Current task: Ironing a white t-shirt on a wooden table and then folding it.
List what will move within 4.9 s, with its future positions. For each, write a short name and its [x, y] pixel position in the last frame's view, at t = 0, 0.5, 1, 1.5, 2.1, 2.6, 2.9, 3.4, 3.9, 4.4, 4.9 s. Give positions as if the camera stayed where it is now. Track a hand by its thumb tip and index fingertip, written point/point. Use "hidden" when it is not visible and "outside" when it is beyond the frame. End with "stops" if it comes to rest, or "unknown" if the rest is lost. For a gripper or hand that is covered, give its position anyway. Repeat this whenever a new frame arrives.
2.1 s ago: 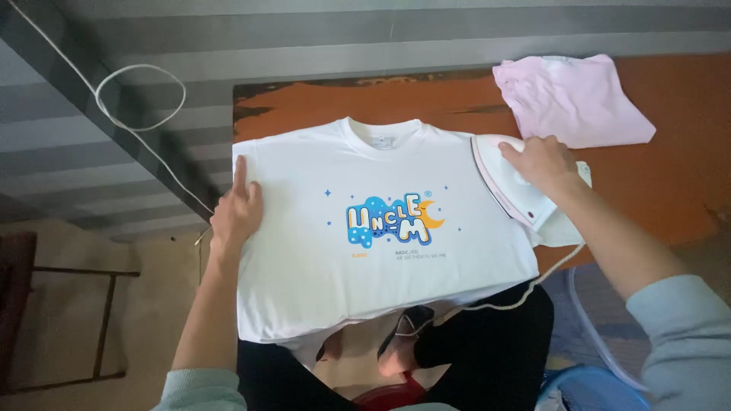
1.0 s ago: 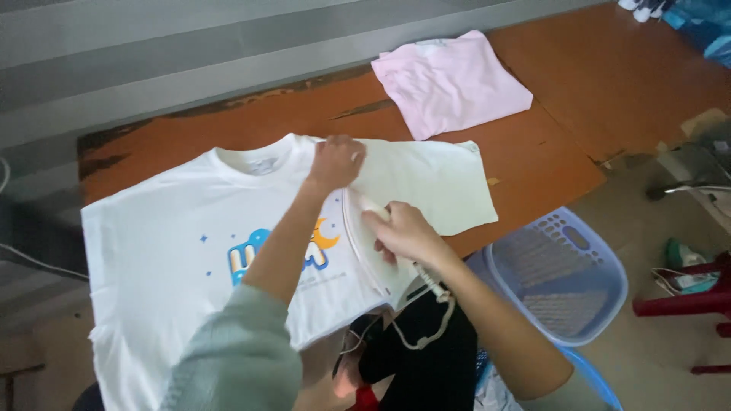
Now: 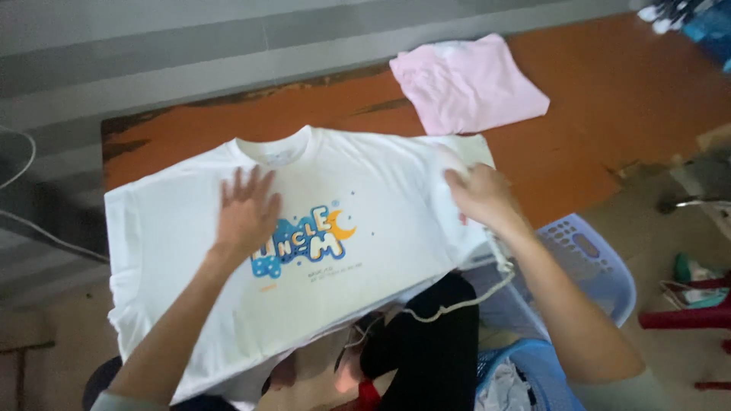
white printed t-shirt: [295, 234] [289, 238] [298, 237] [297, 237] [299, 236] [300, 243] [311, 232] [305, 235] [307, 234] [326, 228] [366, 223]
white electric iron: [463, 203] [333, 210] [392, 174] [474, 200] [569, 167] [562, 172] [555, 175] [543, 179] stops
left hand: [277, 197]/[274, 172] [259, 210]/[252, 183] [249, 207]/[227, 175] [250, 211]/[229, 178] [252, 214]/[227, 178] [248, 215]/[225, 179] [259, 211]/[235, 175] [256, 211]/[235, 175] [255, 211]/[234, 175] [276, 203]/[252, 168] [331, 205]/[323, 171]
right hand: [444, 175]/[462, 194] [312, 184]/[332, 196] [379, 145]/[389, 170] [464, 163]/[471, 190] [569, 149]/[578, 171] [574, 172]/[595, 173] unknown

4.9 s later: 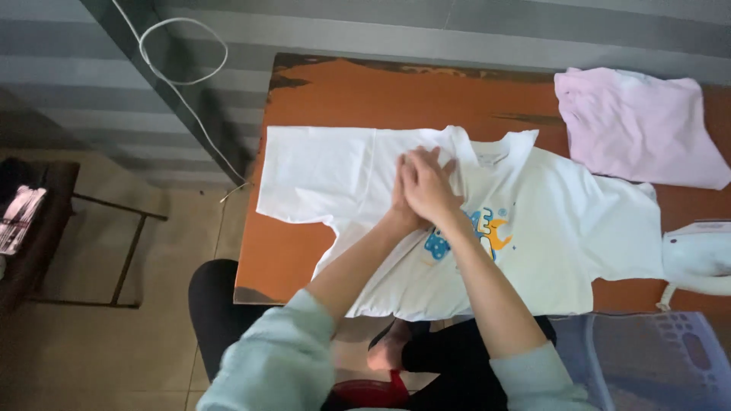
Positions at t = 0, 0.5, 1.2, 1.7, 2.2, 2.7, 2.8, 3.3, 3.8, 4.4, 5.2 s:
white printed t-shirt: [474, 228] [461, 226] [471, 232] [471, 235] [471, 227] [468, 231] [469, 232] [471, 241] [464, 246] [438, 247] [424, 241]
white electric iron: [702, 257] [702, 257] [702, 257] [702, 257] [702, 257] [702, 257] [702, 257] [702, 257] [709, 243] [352, 196] [353, 155]
left hand: [446, 198]/[452, 163] [326, 194]/[313, 158] [301, 143]/[278, 135] [289, 124]/[272, 124] [279, 202]/[270, 190] [260, 207]/[250, 196] [261, 207]/[254, 189] [284, 225]/[287, 210] [286, 236]/[278, 218] [301, 232]/[283, 214] [293, 233]/[273, 222]
right hand: [405, 166]/[406, 159] [422, 164]/[445, 142] [325, 247]/[333, 224] [336, 212]/[336, 213] [300, 132]/[280, 130] [276, 122]/[254, 104] [271, 148]/[264, 140] [659, 284]/[714, 304] [727, 245]/[705, 249] [331, 174]/[365, 183] [321, 126]/[356, 131]

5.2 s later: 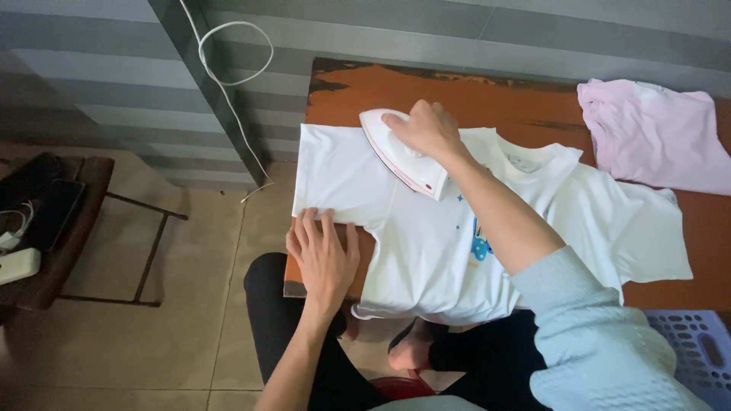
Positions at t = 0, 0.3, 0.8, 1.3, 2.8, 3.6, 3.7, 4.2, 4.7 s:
white printed t-shirt: [480, 234] [477, 250] [518, 218] [512, 226] [513, 230] [519, 233] [520, 234] [514, 237] [522, 235]
white electric iron: [404, 152] [368, 183] [354, 162] [354, 139] [361, 163] [388, 152] [394, 164] [398, 187] [406, 193]
left hand: [350, 226]/[331, 215] [346, 231]/[323, 216] [344, 232]/[330, 218] [346, 229]/[334, 216] [347, 231]/[334, 213] [343, 237]/[322, 214] stops
right hand: [380, 123]/[408, 129] [337, 169]/[368, 166] [325, 153]/[354, 146] [328, 114]/[364, 127] [333, 141]/[366, 152] [370, 120]/[388, 123] [375, 136]/[392, 139] [397, 163]/[413, 181] [399, 177]/[399, 191]

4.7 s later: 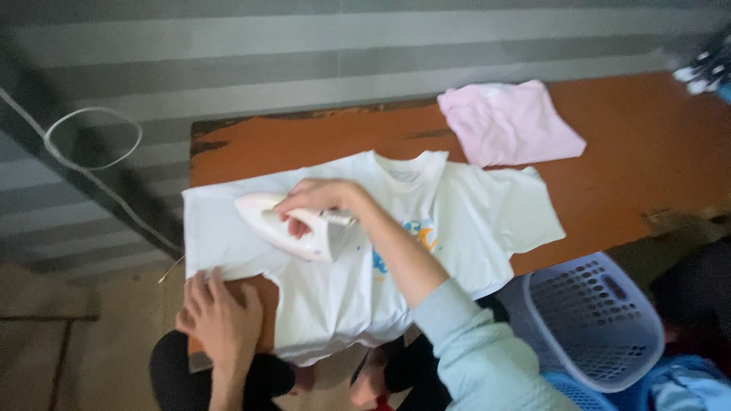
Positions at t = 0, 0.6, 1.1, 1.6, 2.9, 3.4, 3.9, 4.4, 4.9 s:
white printed t-shirt: [411, 234] [397, 239] stops
white electric iron: [291, 226] [292, 231] [294, 232] [297, 230] [300, 229] [323, 229] [272, 250] [275, 245] [303, 234]
left hand: [245, 289]/[216, 271] [244, 295]/[225, 271] [240, 295]/[222, 273] [243, 294]/[222, 275] [242, 290]/[224, 273] [241, 290]/[223, 275] [241, 288]/[226, 281] [228, 299]/[225, 281] [234, 295]/[223, 281]
right hand: [277, 213]/[285, 225] [280, 209]/[286, 221] [281, 208]/[281, 229] [282, 210]/[282, 214] [285, 209]/[284, 217] [313, 208]/[310, 215] [251, 239]/[254, 268] [257, 231]/[259, 235] [296, 221]/[295, 225]

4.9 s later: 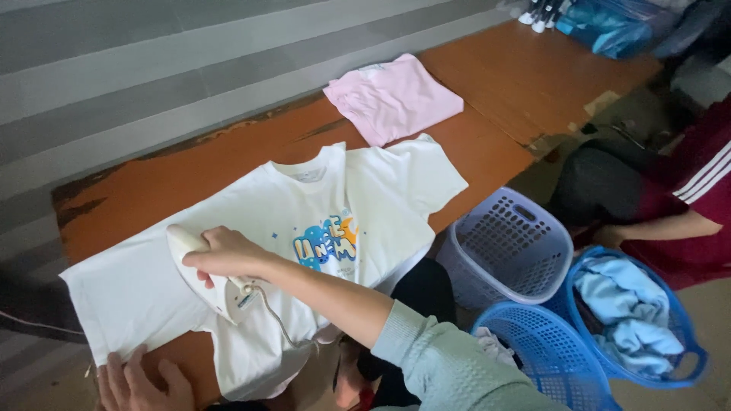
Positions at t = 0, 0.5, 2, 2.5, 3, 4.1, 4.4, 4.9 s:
white printed t-shirt: [322, 240] [323, 238] [323, 241] [326, 235] [320, 239] [334, 230] [325, 252] [321, 253]
white electric iron: [209, 274] [223, 271] [180, 295] [237, 264] [179, 296] [246, 266] [240, 241] [277, 218]
left hand: [162, 364]/[144, 354] [165, 363]/[146, 353] [174, 351]/[138, 357] [170, 364]/[141, 349] [169, 363]/[142, 351] [171, 282]/[156, 263] [170, 276]/[144, 255] [170, 281]/[142, 261]
right hand: [194, 265]/[198, 268] [203, 260]/[208, 264] [158, 293]/[146, 282] [221, 258]/[232, 258] [159, 295]/[183, 296] [219, 252]/[242, 265] [217, 229]/[235, 237] [261, 200]/[269, 201]

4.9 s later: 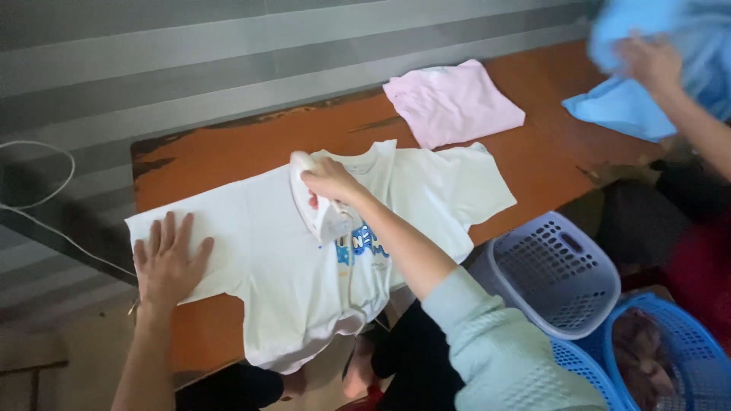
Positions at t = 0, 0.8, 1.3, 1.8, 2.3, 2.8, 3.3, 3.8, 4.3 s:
white printed t-shirt: [352, 240] [356, 223] [348, 246] [354, 230] [358, 223] [358, 233] [345, 249] [356, 237] [338, 236]
white electric iron: [318, 198] [285, 227] [317, 211] [279, 245] [319, 220] [280, 255] [339, 203] [234, 241] [226, 188]
left hand: [213, 238]/[192, 216] [199, 240]/[186, 219] [199, 239]/[185, 216] [200, 238]/[183, 216] [198, 239]/[186, 217] [203, 251]/[197, 245] [183, 244]/[169, 220] [236, 307]/[212, 285] [229, 302]/[210, 286]
right hand: [307, 178]/[313, 181] [272, 208]/[282, 230] [301, 193]/[289, 182] [266, 234]/[281, 253] [299, 206]/[298, 214] [262, 241]/[278, 266] [318, 190]/[330, 196] [201, 231]/[239, 229] [199, 171]/[245, 175]

